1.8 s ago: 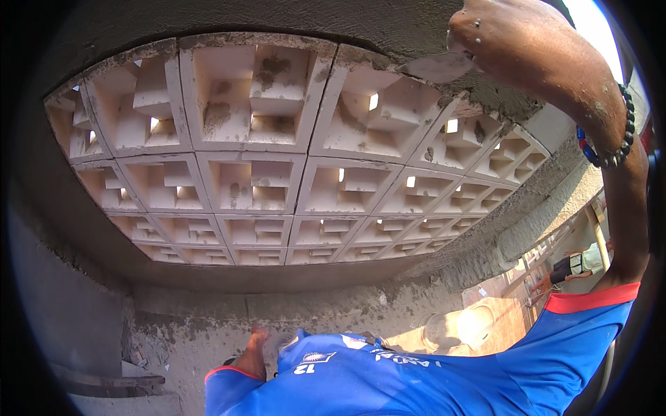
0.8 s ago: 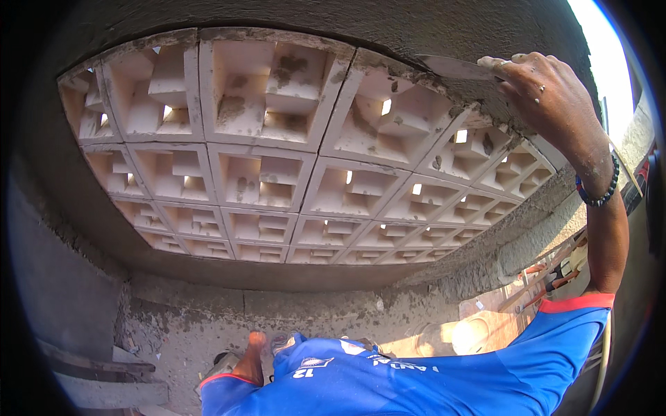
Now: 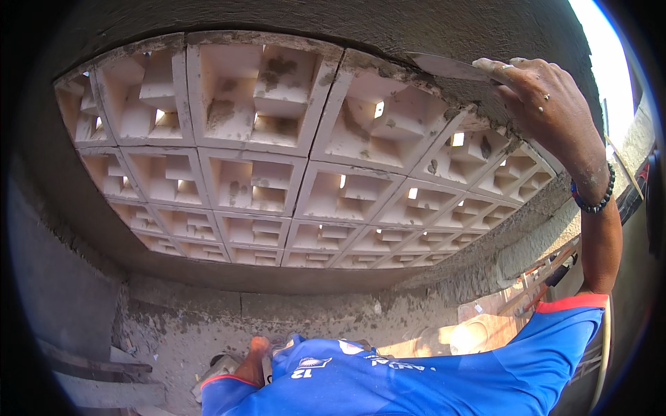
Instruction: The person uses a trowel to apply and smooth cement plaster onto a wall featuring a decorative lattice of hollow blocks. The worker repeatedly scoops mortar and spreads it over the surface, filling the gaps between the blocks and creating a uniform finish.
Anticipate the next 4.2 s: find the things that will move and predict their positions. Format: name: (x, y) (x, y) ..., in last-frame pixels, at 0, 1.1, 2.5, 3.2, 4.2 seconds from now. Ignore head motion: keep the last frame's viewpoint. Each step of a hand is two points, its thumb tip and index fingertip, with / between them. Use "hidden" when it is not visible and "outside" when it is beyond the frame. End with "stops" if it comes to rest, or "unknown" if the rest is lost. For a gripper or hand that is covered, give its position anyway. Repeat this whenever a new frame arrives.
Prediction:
metal scraper trowel with black handle: (460, 70) (473, 78) (478, 82) (478, 81) (520, 110)
left hand: (264, 348)/(265, 345) (261, 333)/(261, 331) (265, 344)/(265, 345) stops
right hand: (505, 87)/(488, 59) (513, 101)/(502, 78) (516, 105)/(502, 80) (515, 103)/(503, 79) (538, 127)/(532, 107)

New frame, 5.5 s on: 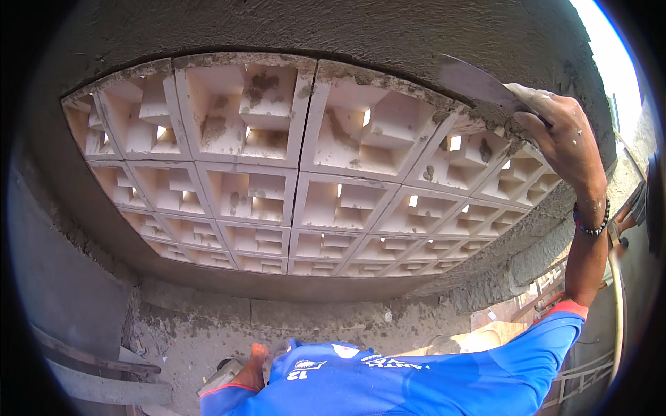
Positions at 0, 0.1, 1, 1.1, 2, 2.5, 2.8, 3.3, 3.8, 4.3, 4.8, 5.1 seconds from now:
metal scraper trowel with black handle: (493, 92) (476, 81) (446, 43) (421, 37) (438, 112) (391, 100) (383, 125) (374, 117) (425, 171) (427, 148) (425, 143) (423, 138)
right hand: (522, 115)/(508, 87) (507, 106)/(492, 78) (476, 55)/(459, 31) (468, 61)/(446, 34) (473, 138)/(450, 116) (434, 127)/(403, 107) (430, 147)/(397, 128) (416, 143)/(387, 125) (413, 205)/(426, 177) (411, 185)/(428, 156) (414, 180)/(428, 150) (413, 176)/(426, 145)

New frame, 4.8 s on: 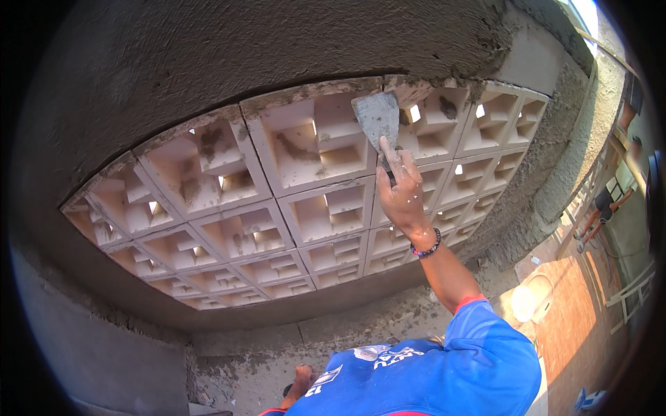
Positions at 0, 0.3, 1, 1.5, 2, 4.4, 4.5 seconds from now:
metal scraper trowel with black handle: (381, 128) (377, 125) (377, 122) (373, 123) (402, 120) (382, 147) (383, 144)
right hand: (385, 168)/(385, 134) (382, 164)/(381, 130) (386, 165)/(387, 127) (382, 164)/(383, 128) (397, 160)/(403, 129) (428, 160)/(389, 135) (426, 157)/(387, 133)

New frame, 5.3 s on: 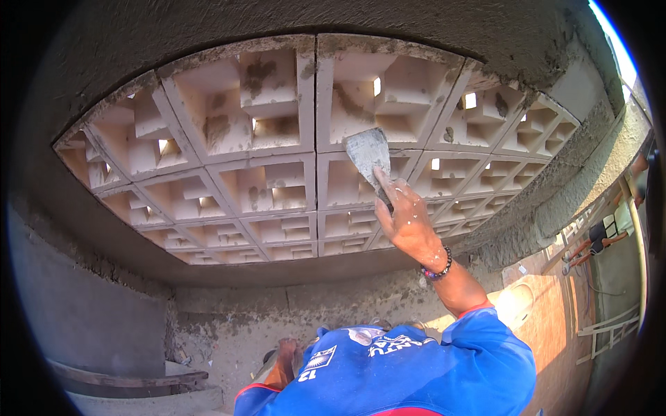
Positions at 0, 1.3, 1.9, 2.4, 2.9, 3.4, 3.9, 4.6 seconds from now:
metal scraper trowel with black handle: (373, 162) (396, 195) (384, 174) (401, 207) (408, 194) (377, 245) (386, 200) (385, 205)
left hand: (293, 338)/(296, 338) (285, 349)/(288, 345) (274, 346)/(276, 344) (278, 352)/(281, 352) (278, 349)/(280, 350) (283, 348)/(286, 348) (291, 329)/(293, 329) (304, 305)/(303, 299)
right hand: (382, 204)/(380, 168) (400, 237)/(401, 207) (367, 201)/(386, 175) (397, 233)/(406, 210) (428, 214)/(416, 189) (406, 248)/(391, 234) (412, 210)/(404, 200) (411, 205)/(408, 200)

